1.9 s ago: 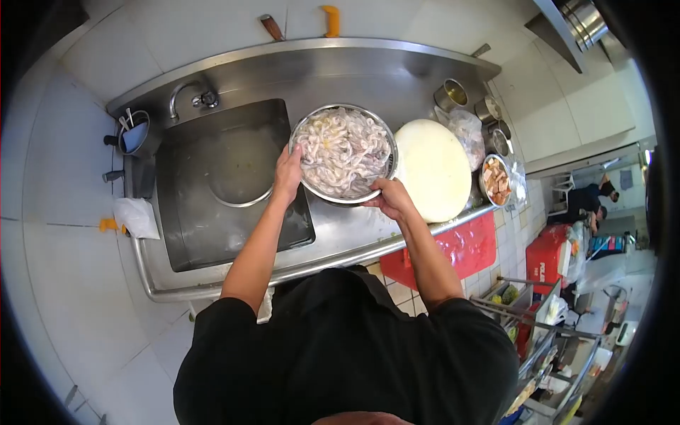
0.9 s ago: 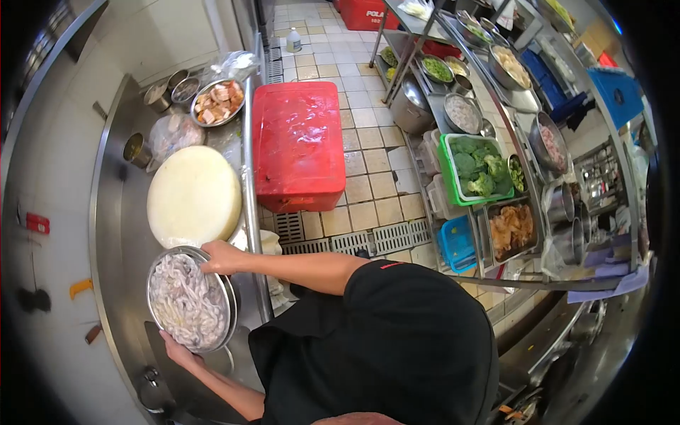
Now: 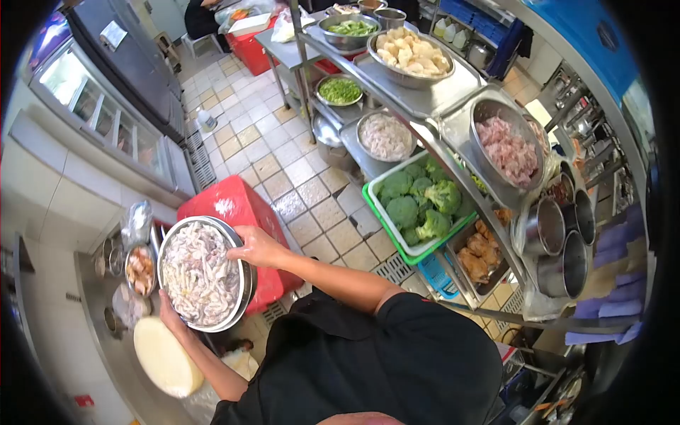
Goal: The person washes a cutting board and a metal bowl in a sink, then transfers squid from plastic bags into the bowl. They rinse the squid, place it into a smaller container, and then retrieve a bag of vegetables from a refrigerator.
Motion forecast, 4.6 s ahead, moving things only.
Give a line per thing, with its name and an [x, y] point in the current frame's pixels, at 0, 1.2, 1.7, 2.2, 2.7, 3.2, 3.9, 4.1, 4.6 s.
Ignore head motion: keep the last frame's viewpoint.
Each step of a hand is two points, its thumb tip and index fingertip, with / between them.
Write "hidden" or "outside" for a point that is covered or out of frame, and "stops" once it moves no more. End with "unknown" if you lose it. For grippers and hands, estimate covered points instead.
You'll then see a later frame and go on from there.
steel colander of raw squid nested in a bowl: [204, 274] [224, 56] [242, 26] [280, 10] [321, 19] [319, 13] hidden hidden hidden
left hand: [160, 292]/[172, 286] [198, 65]/[203, 70] [223, 28]/[225, 32] [267, 5]/[268, 9] [316, 16]/[315, 20] [302, 5]/[303, 5] [305, 73]/[306, 74] [324, 112]/[326, 113] [337, 268]/[341, 271]
right hand: [231, 254]/[227, 242] [243, 49]/[245, 50] [258, 24]/[259, 25] [294, 13]/[296, 15] [326, 18]/[332, 20] [291, 50]/[296, 54] [248, 163]/[251, 166] [233, 203]/[235, 204] [175, 280]/[176, 282]

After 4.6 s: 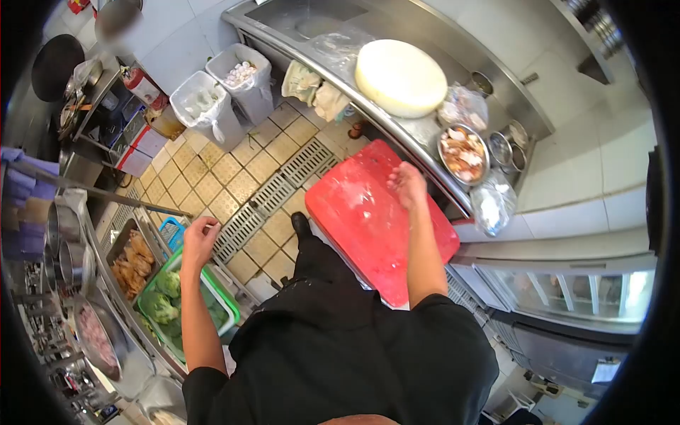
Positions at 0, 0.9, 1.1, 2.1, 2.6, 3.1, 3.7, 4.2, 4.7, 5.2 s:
round cream cutting board: [401, 78] [401, 78] [401, 78] [401, 78] [401, 78] [401, 78] [401, 78] [405, 95] [387, 52] [372, 17]
perforated steel colander: hidden [323, 30] [323, 30] [323, 30] [320, 44] [307, 28] [345, 2] outside outside outside
left hand: [217, 228]/[215, 225] [188, 98]/[188, 101] [214, 49]/[213, 51] [328, 4]/[326, 4] [299, 33]/[300, 35] [285, 17]/[290, 15] outside outside outside outside
right hand: [403, 166]/[401, 165] [413, 107]/[425, 109] [412, 108]/[424, 110] [410, 101]/[420, 109] [319, 53]/[320, 57] [310, 43]/[315, 46] [341, 20]/[342, 19] [416, 101]/[425, 118] [381, 70]/[397, 85] [355, 28]/[368, 45]

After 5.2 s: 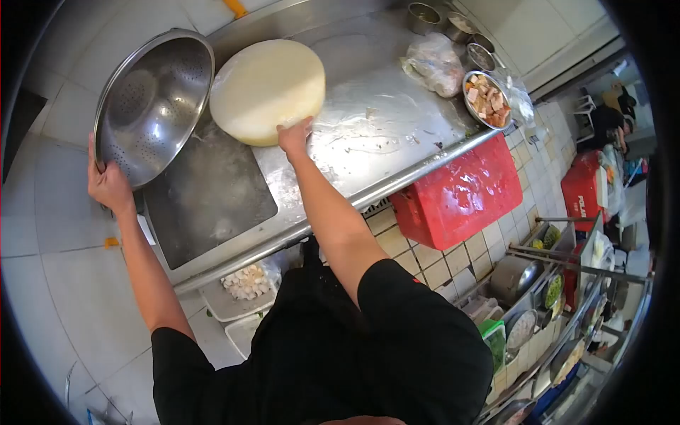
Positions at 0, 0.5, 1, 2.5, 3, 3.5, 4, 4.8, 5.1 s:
round cream cutting board: [268, 91] [199, 99] [199, 99] [199, 99] [207, 78] [213, 76] [213, 85] [219, 82] [227, 84]
perforated steel colander: [153, 108] [294, 112] [381, 114] [387, 101] stops
curved chrome faucet spout: [126, 127] [126, 127] [126, 127] [160, 88] stops
left hand: [107, 162]/[94, 138] [239, 161]/[232, 150] [161, 149]/[165, 152] [151, 94]/[153, 91] [196, 109]/[192, 106] [193, 108]/[196, 108] [191, 106]/[194, 111] [194, 100]/[193, 93] [197, 100]/[195, 91]
right hand: [274, 125]/[308, 119] [332, 165]/[327, 159] [400, 153]/[396, 149] [253, 104]/[272, 82] [222, 73]/[227, 58] [195, 105]/[192, 88] [216, 130]/[221, 107] [218, 137]/[219, 118] [246, 77]/[261, 55]

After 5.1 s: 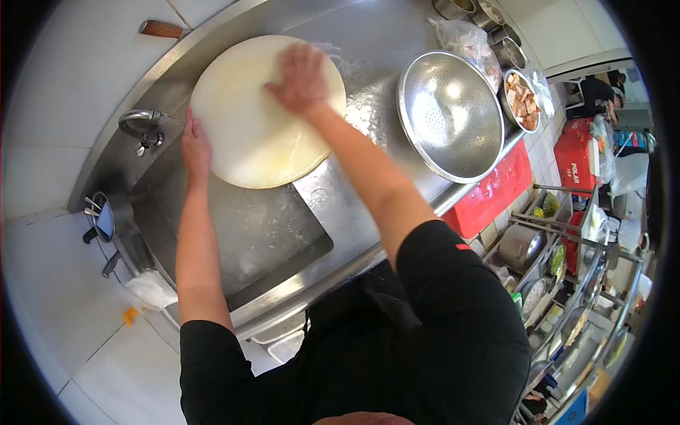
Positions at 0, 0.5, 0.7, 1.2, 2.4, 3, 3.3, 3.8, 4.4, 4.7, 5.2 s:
round cream cutting board: [268, 110] [264, 110] [269, 108] [291, 111] [300, 111] stops
perforated steel colander: [450, 117] [450, 117] [450, 117] [452, 117] [477, 112] [315, 144] [253, 240] [183, 235] [192, 246] [179, 238] [218, 244]
curved chrome faucet spout: [136, 117] [136, 117] [136, 117] [136, 117] [136, 117] [141, 116] [135, 149] [117, 167] stops
left hand: [197, 120]/[190, 108] [194, 120]/[189, 109] [197, 118]/[190, 107] [230, 134]/[213, 121] [286, 155]/[232, 165] [120, 125]/[142, 111] [114, 145]/[135, 149] [200, 281]/[195, 269] [215, 288]/[208, 284] [165, 270]/[170, 265] [189, 280]/[198, 257]
right hand: [269, 83]/[287, 50] [285, 85]/[295, 61] [381, 137]/[372, 137] [498, 162]/[499, 163] [543, 97]/[545, 91] [414, 104]/[422, 98] [295, 194]/[312, 193] [216, 198]/[221, 188] [170, 237]/[171, 232] [233, 271]/[230, 257] [240, 236]/[266, 245]

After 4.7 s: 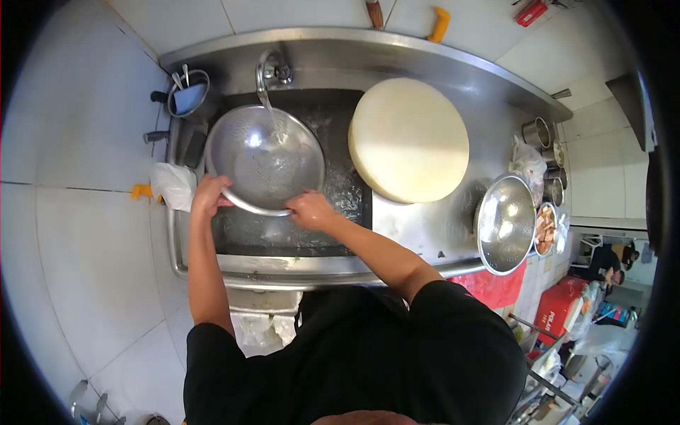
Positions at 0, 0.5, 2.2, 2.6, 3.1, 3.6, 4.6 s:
perforated steel colander: [265, 160] [319, 198] hidden hidden hidden hidden hidden
perforated steel colander: [505, 224] [505, 224] hidden [488, 214] [466, 208] [262, 199] [248, 203]
left hand: [225, 176]/[227, 176] [247, 198]/[261, 189] unknown
right hand: [285, 220]/[287, 207] [366, 187]/[372, 207] unknown

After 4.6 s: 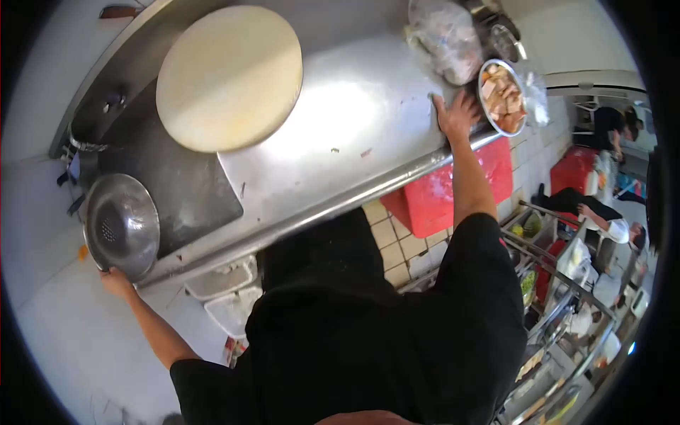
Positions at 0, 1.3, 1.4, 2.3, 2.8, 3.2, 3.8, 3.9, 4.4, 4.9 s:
round cream cutting board: [229, 79] [229, 79] [229, 79] [229, 79] [230, 76] [270, 83] [282, 84] stops
perforated steel colander: [121, 226] [129, 283] [128, 285] [312, 107] [353, 6] outside stops
left hand: [113, 269]/[105, 264] [130, 335]/[123, 332] [128, 337]/[120, 333] [257, 193]/[250, 186] [204, 119]/[180, 140] [283, 150]/[253, 161] [151, 250]/[149, 253] [144, 224]/[141, 224] [285, 92]/[247, 73] [286, 86]/[248, 70]
right hand: [432, 103]/[459, 93] [415, 105]/[442, 92] [383, 112]/[406, 87] [377, 153]/[384, 119] [404, 46]/[411, 28] [353, 74]/[353, 54] [308, 103]/[315, 81] [336, 90]/[341, 74] [473, 9]/[487, 11] outside/[484, 9]

